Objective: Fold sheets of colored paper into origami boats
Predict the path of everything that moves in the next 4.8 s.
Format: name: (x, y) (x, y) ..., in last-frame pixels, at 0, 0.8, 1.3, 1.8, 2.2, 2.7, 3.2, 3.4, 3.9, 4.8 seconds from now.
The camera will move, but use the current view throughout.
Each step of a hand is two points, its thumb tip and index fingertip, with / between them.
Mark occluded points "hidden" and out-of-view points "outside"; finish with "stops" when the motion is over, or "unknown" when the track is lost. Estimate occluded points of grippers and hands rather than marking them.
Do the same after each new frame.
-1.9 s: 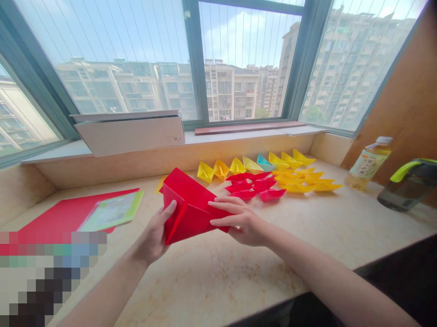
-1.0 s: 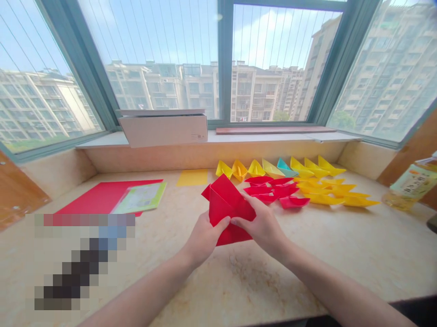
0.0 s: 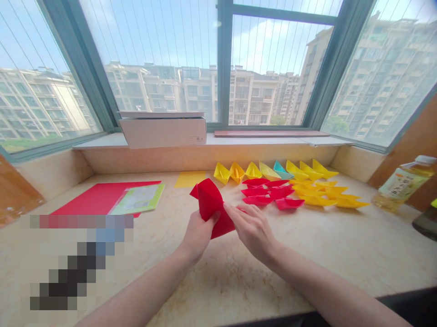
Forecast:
red folded origami paper: (214, 206) (221, 203) (220, 206) (219, 204) (217, 202) (218, 208) (221, 206) (222, 204) (229, 200) (235, 201)
left hand: (223, 211)/(222, 206) (218, 205)/(218, 199) (215, 201)/(221, 200) (216, 204)/(218, 199) (219, 205)/(217, 199) (225, 210)/(226, 205) (228, 212)/(229, 204) (231, 214)/(234, 209) (237, 227)/(241, 214) (240, 235)/(248, 227)
right hand: (237, 218)/(222, 204) (241, 210)/(229, 201) (242, 212)/(230, 210) (243, 208)/(233, 211) (243, 204)/(249, 184) (227, 223)/(229, 206) (232, 216)/(239, 219) (232, 216)/(237, 218) (237, 209)/(240, 213) (240, 204)/(245, 212)

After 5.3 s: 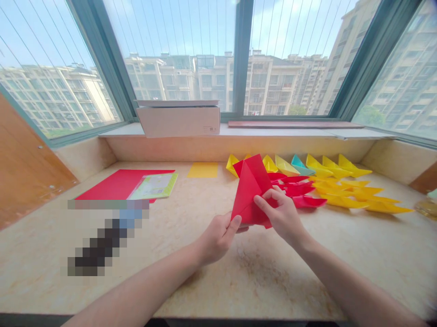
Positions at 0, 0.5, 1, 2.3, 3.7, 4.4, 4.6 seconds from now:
red folded origami paper: (251, 191) (240, 200) (235, 202) (225, 201) (246, 210) (242, 211) (242, 212)
left hand: (246, 218)/(256, 217) (249, 222)/(251, 219) (244, 211)/(244, 206) (224, 194)/(231, 202) (231, 217)/(231, 215) (233, 217)/(228, 219) (234, 218)/(229, 220)
right hand: (256, 196)/(261, 207) (247, 210)/(252, 212) (249, 208)/(242, 196) (244, 211)/(237, 193) (261, 213)/(261, 210) (253, 214)/(256, 217) (255, 213)/(256, 218)

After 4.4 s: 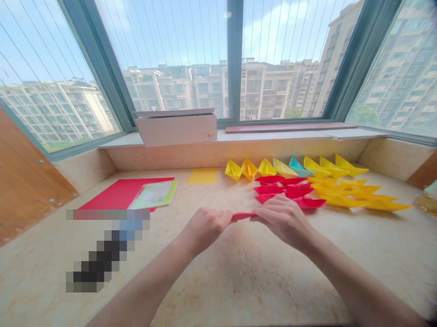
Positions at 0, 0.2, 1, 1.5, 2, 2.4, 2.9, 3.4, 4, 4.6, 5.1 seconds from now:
red folded origami paper: (242, 216) (243, 217) (248, 213) (250, 216) (263, 218) (267, 215) (264, 215) (250, 235) (248, 231) (245, 227) (235, 221)
left hand: (234, 222)/(229, 225) (234, 223)/(230, 226) (228, 221)/(222, 224) (237, 224)/(225, 224) (243, 221)/(236, 241) (243, 221)/(236, 240) (246, 227)/(250, 232) (248, 224)/(248, 201) (244, 224)/(248, 203) (247, 237)/(250, 204) (237, 219)/(247, 216)
right hand: (254, 219)/(257, 221) (255, 217)/(256, 222) (257, 218)/(257, 216) (267, 198)/(268, 207) (283, 182)/(277, 186) (290, 177)/(281, 182) (276, 185)/(272, 181) (266, 193)/(253, 201) (258, 199)/(248, 200) (257, 200)/(249, 201) (259, 201)/(256, 184)

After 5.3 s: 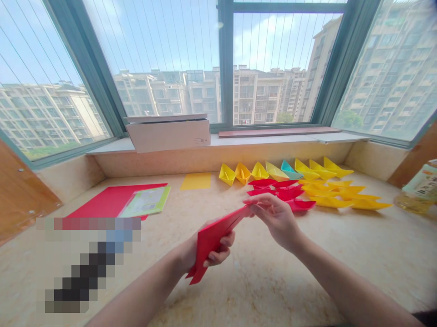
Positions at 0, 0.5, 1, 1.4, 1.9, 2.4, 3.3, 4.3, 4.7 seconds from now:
red folded origami paper: (215, 236) (214, 236) (232, 201) (238, 190) (241, 204) (237, 199) (230, 195) (235, 195) (235, 192)
left hand: (227, 229)/(225, 242) (225, 231)/(221, 247) (198, 195)/(229, 208) (205, 200)/(217, 202) (209, 206)/(215, 204) (211, 207)/(220, 214) (208, 209)/(208, 192) (209, 213)/(215, 199) (208, 211)/(215, 195)
right hand: (252, 208)/(250, 202) (253, 212)/(251, 207) (267, 193)/(264, 195) (267, 192)/(266, 195) (273, 195)/(268, 193) (271, 193)/(268, 192) (259, 197)/(261, 198) (259, 201)/(259, 190) (262, 197)/(260, 192)

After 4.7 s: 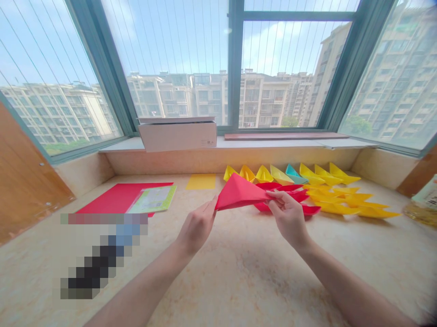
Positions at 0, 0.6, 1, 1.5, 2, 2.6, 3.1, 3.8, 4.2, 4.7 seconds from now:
red folded origami paper: (240, 193) (225, 196) (221, 191) (236, 202) (243, 214) (243, 219) (241, 220) (242, 213) (241, 211) (230, 197)
left hand: (214, 210)/(221, 195) (240, 216)/(240, 208) (234, 214)/(240, 205) (233, 215)/(237, 216) (240, 221)/(237, 224) (233, 214)/(232, 223) (232, 213)/(231, 224) (231, 212)/(232, 218) (231, 212)/(232, 215) (227, 206)/(224, 202)
right hand: (267, 200)/(265, 194) (243, 222)/(228, 214) (245, 223)/(229, 207) (249, 212)/(256, 188) (258, 204)/(251, 218) (263, 201)/(260, 224) (261, 206)/(259, 230) (257, 206)/(257, 224) (255, 207)/(255, 221) (248, 215)/(248, 199)

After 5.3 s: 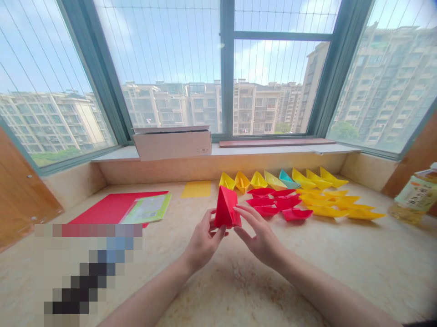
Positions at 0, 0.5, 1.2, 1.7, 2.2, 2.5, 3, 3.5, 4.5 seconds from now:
red folded origami paper: (227, 208) (221, 204) (240, 223) (249, 234) (247, 231) (245, 230) (230, 207) (231, 210) (239, 210)
left hand: (229, 226)/(226, 212) (226, 218)/(228, 210) (239, 225)/(233, 226) (244, 231)/(241, 235) (237, 221)/(234, 233) (236, 218)/(234, 227) (220, 206)/(227, 209) (220, 206)/(231, 209) (229, 212)/(243, 220)
right hand: (238, 229)/(233, 211) (241, 221)/(234, 205) (248, 217)/(249, 233) (258, 210)/(258, 229) (267, 208)/(259, 232) (265, 207)/(253, 227) (248, 231)/(246, 201) (248, 237)/(244, 207) (254, 221)/(246, 207)

